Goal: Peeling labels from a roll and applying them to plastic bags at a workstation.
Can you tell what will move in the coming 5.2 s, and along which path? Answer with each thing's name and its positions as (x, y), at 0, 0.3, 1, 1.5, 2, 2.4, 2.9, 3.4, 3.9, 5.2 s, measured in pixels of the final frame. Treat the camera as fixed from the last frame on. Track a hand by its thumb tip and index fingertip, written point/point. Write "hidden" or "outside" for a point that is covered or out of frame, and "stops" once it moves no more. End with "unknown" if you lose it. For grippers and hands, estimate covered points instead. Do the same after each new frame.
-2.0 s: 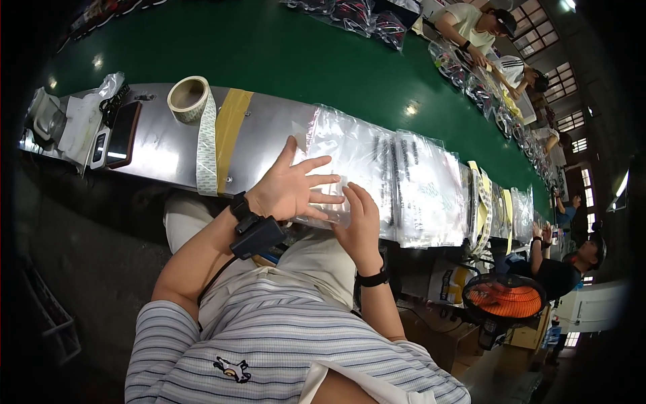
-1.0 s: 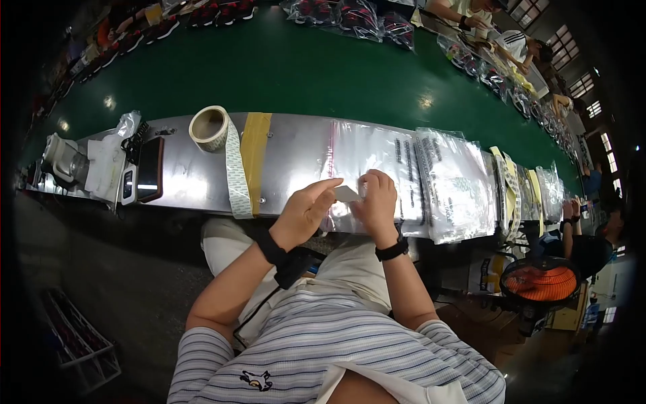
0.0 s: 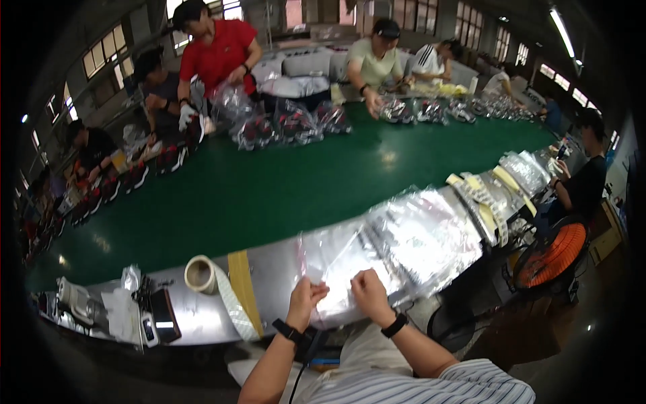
clear plastic bag: (348, 268) (356, 257) (346, 260) (351, 268) (351, 266) (349, 268) (384, 264) (422, 245) stops
small square label: (314, 275) (349, 267) hidden hidden hidden hidden hidden hidden hidden hidden
left hand: (304, 278)/(317, 282) (337, 260)/(347, 264) (350, 264)/(362, 271) (313, 260)/(337, 272) (305, 281)/(312, 294) (327, 296)/(333, 286) (330, 294)/(331, 285) (298, 349)/(298, 340) (271, 342)/(270, 336) (280, 314)/(281, 311)
right hand: (352, 281)/(359, 281) (348, 284)/(353, 284) (355, 285)/(357, 274) (345, 321)/(344, 291) (362, 283)/(362, 286) (346, 300)/(349, 295) (418, 254)/(417, 255) (448, 262)/(453, 247) (328, 335)/(325, 330) (303, 315)/(304, 313)

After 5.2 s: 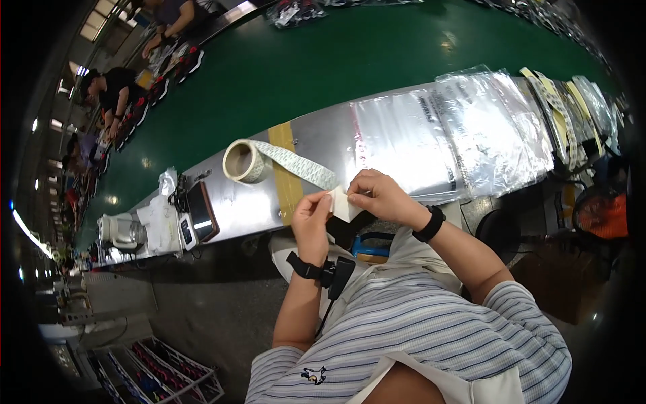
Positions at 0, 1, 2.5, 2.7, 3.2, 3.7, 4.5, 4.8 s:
clear plastic bag: (404, 146) (400, 149) (494, 130) stops
left hand: (325, 198)/(326, 194) (367, 209)/(373, 188) (334, 211)/(349, 196) (306, 245)/(315, 242) (323, 224)/(328, 225) (342, 229)/(355, 236) (310, 201)/(310, 200) (295, 197)/(302, 197)
right hand: (352, 199)/(353, 197) (412, 158)/(419, 158) (555, 171)/(549, 173) (518, 164)/(519, 161) (363, 201)/(361, 198) (370, 192)/(368, 195) (317, 204)/(318, 201) (325, 201)/(326, 198)

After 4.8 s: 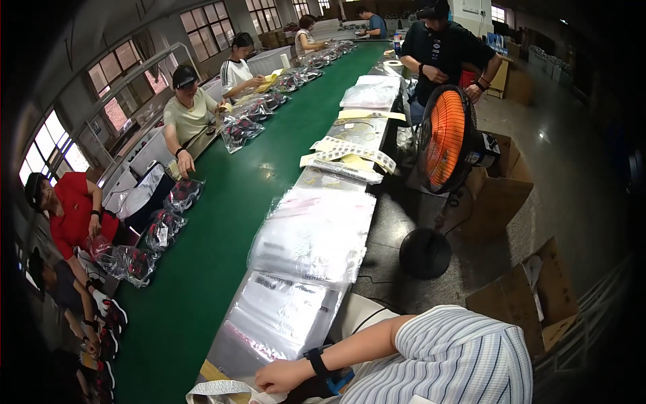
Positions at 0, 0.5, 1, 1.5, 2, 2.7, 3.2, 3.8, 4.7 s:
clear plastic bag: (283, 318) (284, 317) (277, 316) (274, 320) (271, 321) (279, 299) (307, 249) stops
small square label: hidden hidden hidden (256, 361) (236, 332) hidden hidden (292, 266) (292, 266)
left hand: (251, 403)/(256, 399) (308, 374)/(287, 359) (318, 370)/(294, 362) (264, 355)/(271, 342) (235, 325)/(252, 311) (285, 295)/(293, 293) (287, 354)/(306, 359) outside (298, 401)/(305, 400)
right hand: (269, 391)/(270, 389) (276, 350)/(273, 335) (285, 333)/(283, 324) (286, 326)/(286, 324) (281, 323)/(286, 320) (283, 299)/(278, 299) (318, 353)/(294, 345) (299, 346)/(297, 343) (307, 376)/(302, 375)

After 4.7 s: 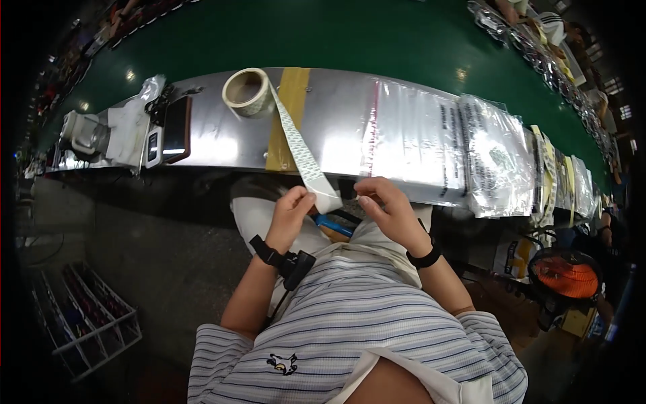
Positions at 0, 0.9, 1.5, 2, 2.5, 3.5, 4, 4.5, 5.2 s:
roll of labels with trailing strip: (247, 92) (253, 83) (262, 80) (259, 82) stops
clear plastic bag: (416, 141) (416, 141) (416, 141) (410, 139) (410, 142) (414, 140) (485, 163) (493, 160) (493, 160)
left hand: (311, 194)/(313, 200) (241, 135)/(248, 129) (312, 162)/(317, 159) (373, 210)/(366, 172) (370, 205)/(364, 171) (392, 133)/(406, 148) (266, 187)/(271, 182) (320, 188)/(331, 197) (329, 189)/(326, 189)
right hand: (365, 198)/(362, 190) (375, 217)/(374, 218) (355, 197)/(359, 195) (396, 158)/(408, 156) (412, 158)/(418, 156) (407, 188)/(417, 163) (515, 218)/(509, 225) (345, 200)/(346, 192) (348, 201)/(346, 201)

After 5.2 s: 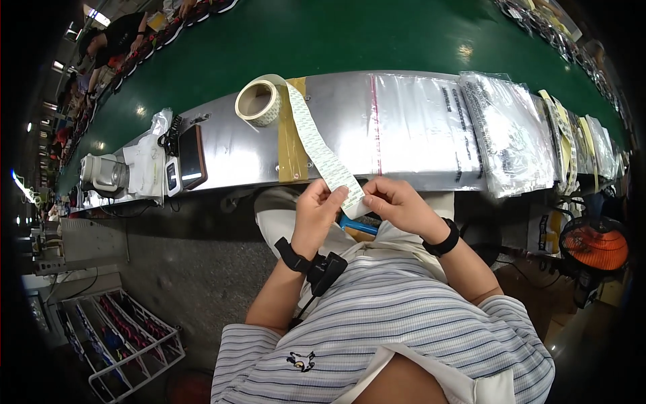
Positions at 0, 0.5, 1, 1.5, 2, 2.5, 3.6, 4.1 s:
clear plastic bag: (424, 129) (424, 129) (424, 129) (424, 129) (424, 129) (424, 129) (430, 124) (434, 120)
small square label: hidden hidden (314, 195) (307, 201) (339, 215) (305, 185) hidden hidden
left hand: (345, 190)/(343, 190) (338, 191)/(335, 179) (304, 187)/(328, 174) (302, 204)/(305, 183) (331, 213)/(336, 187) (293, 185)/(299, 164) (371, 174)/(367, 141) (373, 174)/(364, 137)
right hand: (363, 199)/(363, 200) (352, 191)/(351, 185) (368, 206)/(368, 201) (359, 179)/(361, 177) (341, 181)/(341, 178) (358, 188)/(361, 184) (411, 152)/(421, 145) (450, 145)/(453, 151)

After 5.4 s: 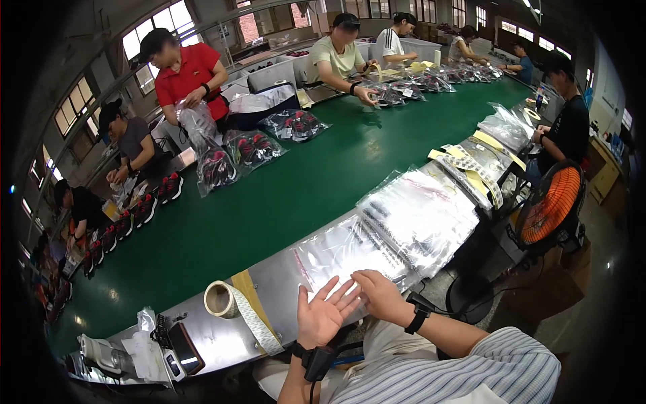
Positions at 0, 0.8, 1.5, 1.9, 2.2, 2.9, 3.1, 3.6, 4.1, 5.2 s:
roll of labels with trailing strip: (223, 300) (223, 300) (223, 300) (223, 300) (223, 300) (223, 300) (226, 300) (212, 309) (221, 296) (225, 291)
clear plastic bag: (348, 263) (415, 220) (415, 220) (415, 220) (415, 220) hidden hidden hidden hidden hidden
clear plastic bag: hidden (340, 262) (345, 262) (351, 265) (340, 266) (420, 220) (404, 229) stops
small square label: hidden hidden (337, 295) (351, 271) hidden hidden hidden hidden hidden hidden
left hand: (302, 284)/(340, 279) (346, 316)/(329, 293) (333, 296)/(333, 286) (342, 269)/(352, 264) (340, 266)/(357, 269) (279, 367)/(281, 362) (292, 352)/(291, 349) (299, 355)/(302, 354) (301, 329)/(295, 325) (360, 332)/(344, 310)
right hand: (360, 295)/(355, 276) (347, 287)/(353, 269) (365, 273)/(367, 274) (379, 270)/(378, 272) (358, 300)/(350, 283) (468, 235)/(472, 234) (429, 253)/(430, 247) (306, 341)/(307, 343) (303, 323)/(305, 325) (356, 282)/(361, 276)

